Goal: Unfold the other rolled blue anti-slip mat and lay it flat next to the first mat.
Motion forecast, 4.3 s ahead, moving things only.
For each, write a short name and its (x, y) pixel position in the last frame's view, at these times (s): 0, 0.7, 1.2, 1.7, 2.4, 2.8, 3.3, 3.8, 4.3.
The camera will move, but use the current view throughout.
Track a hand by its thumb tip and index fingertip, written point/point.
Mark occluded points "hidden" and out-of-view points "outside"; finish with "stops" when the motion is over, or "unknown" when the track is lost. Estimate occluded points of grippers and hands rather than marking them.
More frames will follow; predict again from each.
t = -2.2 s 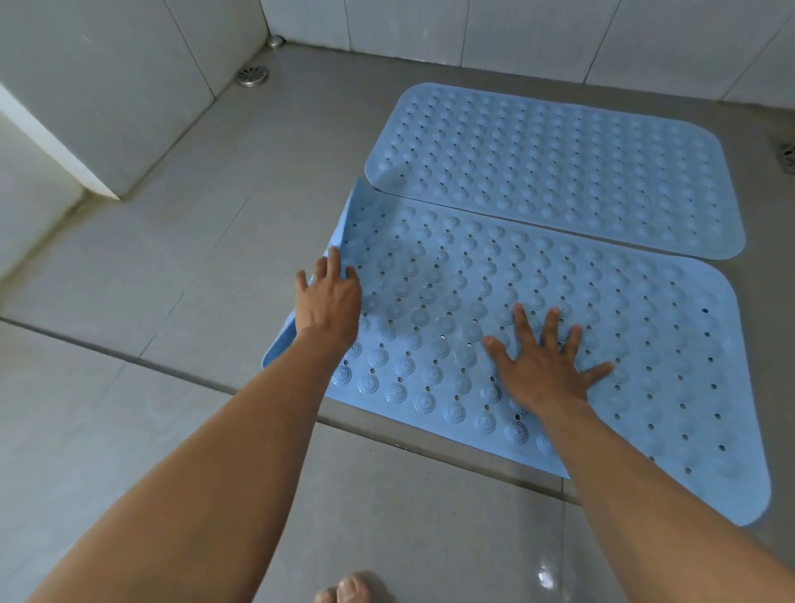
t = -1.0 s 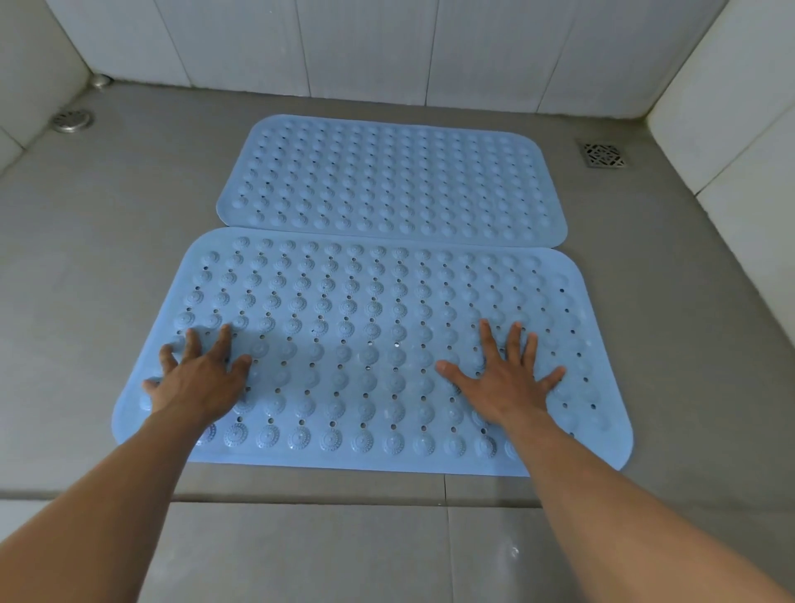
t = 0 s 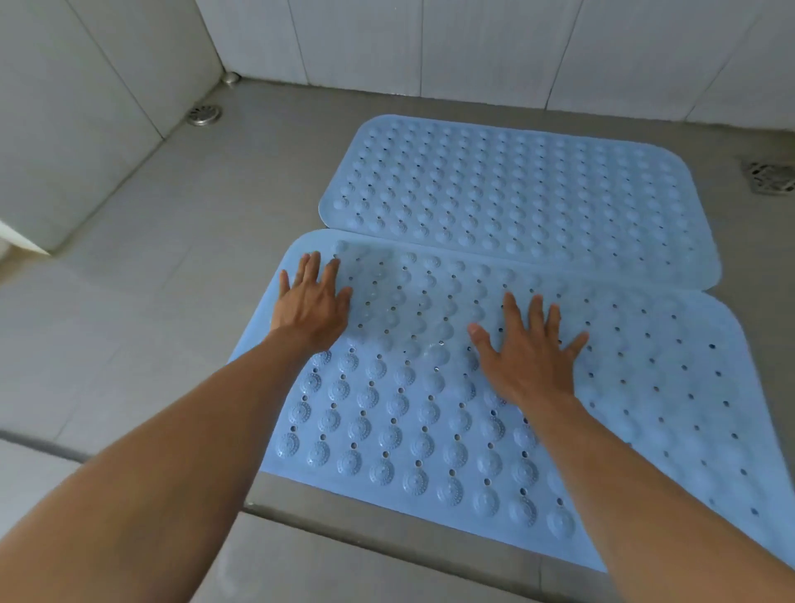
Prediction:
left hand: (347, 285)/(333, 258) (352, 267)/(349, 235) (364, 270)/(363, 238) (370, 269)/(365, 236) (507, 300)/(494, 265) (569, 319)/(556, 277) (574, 319)/(555, 277) (531, 310)/(523, 269) (344, 368)/(333, 325)
right hand: (476, 324)/(513, 292) (398, 278)/(408, 249) (389, 280)/(403, 250) (399, 278)/(404, 249) (585, 314)/(601, 287) (621, 324)/(653, 296) (625, 325)/(653, 297) (595, 320)/(629, 291) (379, 395)/(425, 350)

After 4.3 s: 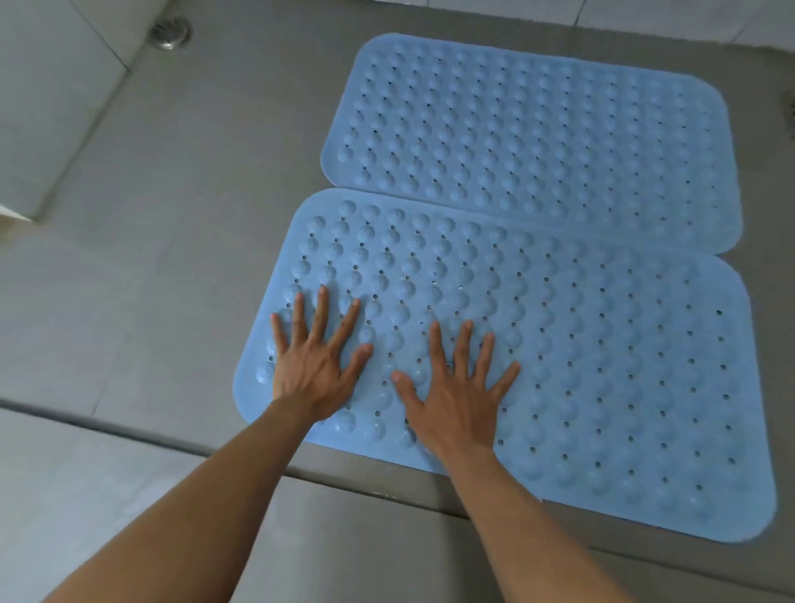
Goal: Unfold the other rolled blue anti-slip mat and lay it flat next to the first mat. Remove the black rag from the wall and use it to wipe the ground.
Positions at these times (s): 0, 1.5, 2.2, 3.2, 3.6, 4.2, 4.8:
left hand: (364, 344)/(350, 299) (539, 372)/(526, 322) (593, 395)/(577, 338) (696, 317)/(677, 248) unknown
right hand: (400, 371)/(442, 324) (594, 389)/(590, 364) (629, 408)/(636, 369) (740, 355)/(776, 293) unknown

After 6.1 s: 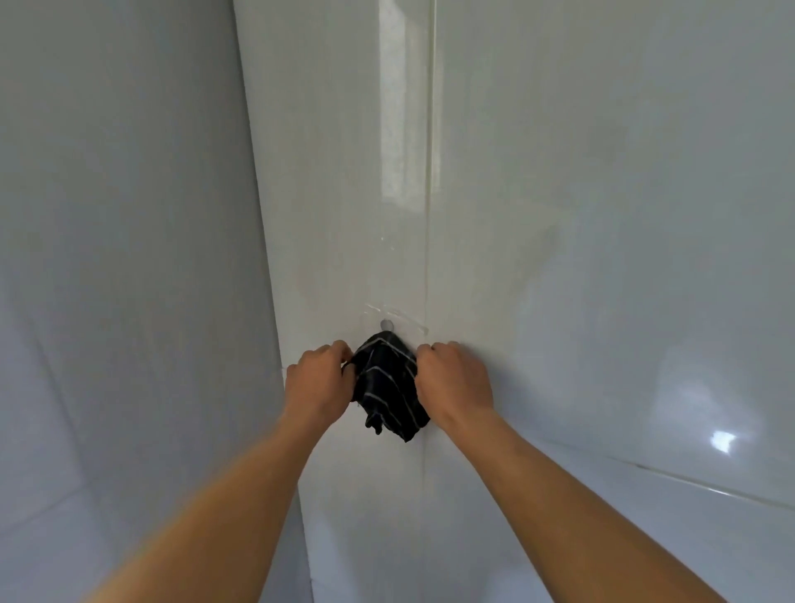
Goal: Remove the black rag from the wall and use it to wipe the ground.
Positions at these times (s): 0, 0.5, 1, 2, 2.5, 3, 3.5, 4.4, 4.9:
black plaid rag: (386, 383) (346, 401) (175, 592) outside outside outside outside outside outside
left hand: (348, 359)/(348, 358) (286, 353)/(290, 348) (43, 587)/(49, 590) unknown
right hand: (431, 368)/(424, 364) (412, 362)/(409, 352) (280, 496)/(266, 496) outside outside outside outside outside outside

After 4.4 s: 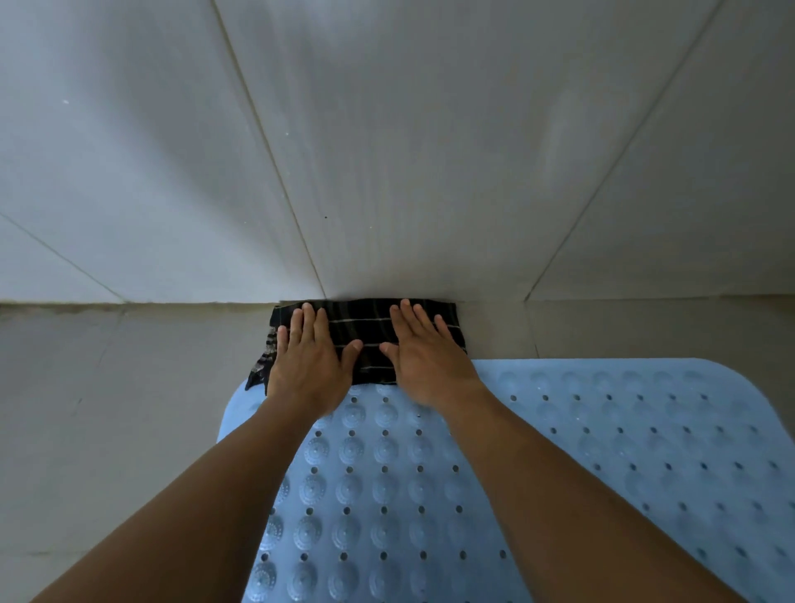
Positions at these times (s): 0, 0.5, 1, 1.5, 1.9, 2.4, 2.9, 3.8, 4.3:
black plaid rag: (366, 338) (437, 335) (504, 332) (589, 332) (649, 329) (653, 331) (701, 342) outside outside
left hand: (355, 338)/(315, 305) (433, 337)/(390, 303) (496, 337)/(459, 301) (591, 335)/(547, 302) (657, 338)/(608, 302) (658, 341)/(610, 301) (700, 350)/(663, 306) outside outside
right hand: (387, 339)/(396, 302) (468, 339)/(467, 301) (540, 336)/(537, 300) (641, 347)/(623, 295) (701, 351)/(689, 294) (698, 352)/(692, 294) (743, 371)/(753, 315) outside outside

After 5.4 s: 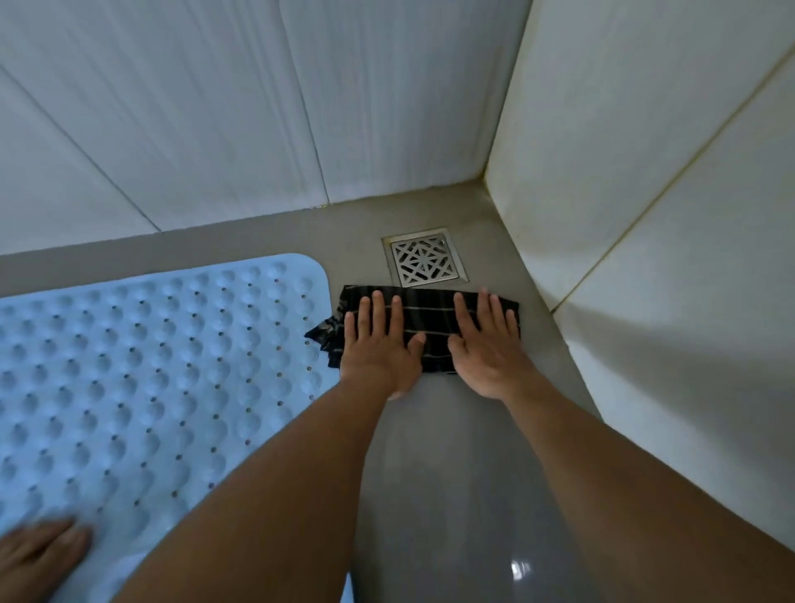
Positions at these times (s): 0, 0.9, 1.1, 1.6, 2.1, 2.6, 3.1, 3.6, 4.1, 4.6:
black plaid rag: (425, 326) (422, 324) (424, 326) (440, 384) (467, 470) (506, 596) outside outside outside outside
left hand: (419, 330)/(393, 293) (416, 331)/(391, 295) (418, 331)/(390, 297) (439, 394)/(406, 355) (465, 489)/(430, 441) outside/(465, 566) outside outside outside outside
right hand: (451, 330)/(460, 291) (444, 327)/(455, 292) (444, 330)/(451, 294) (469, 390)/(461, 350) (498, 481)/(493, 425) (542, 600)/(534, 526) outside outside outside outside

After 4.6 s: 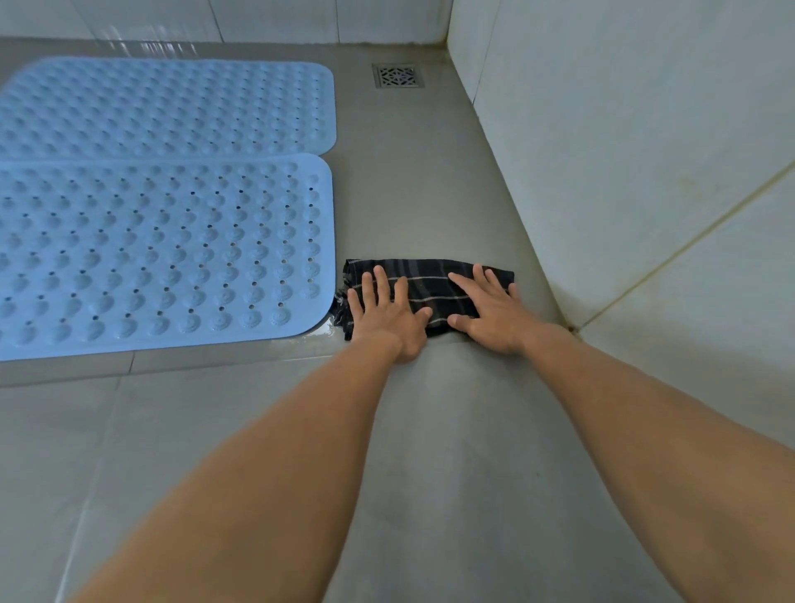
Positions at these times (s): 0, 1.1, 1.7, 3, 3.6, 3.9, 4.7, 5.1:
black plaid rag: (426, 293) (390, 359) (357, 375) (126, 398) outside outside outside outside
left hand: (425, 306)/(399, 273) (377, 360)/(357, 363) (358, 385)/(324, 341) (91, 403)/(87, 361) outside outside outside outside
right hand: (449, 315)/(453, 271) (405, 374)/(419, 356) (380, 385)/(384, 338) (139, 411)/(169, 359) outside/(17, 373) outside outside outside

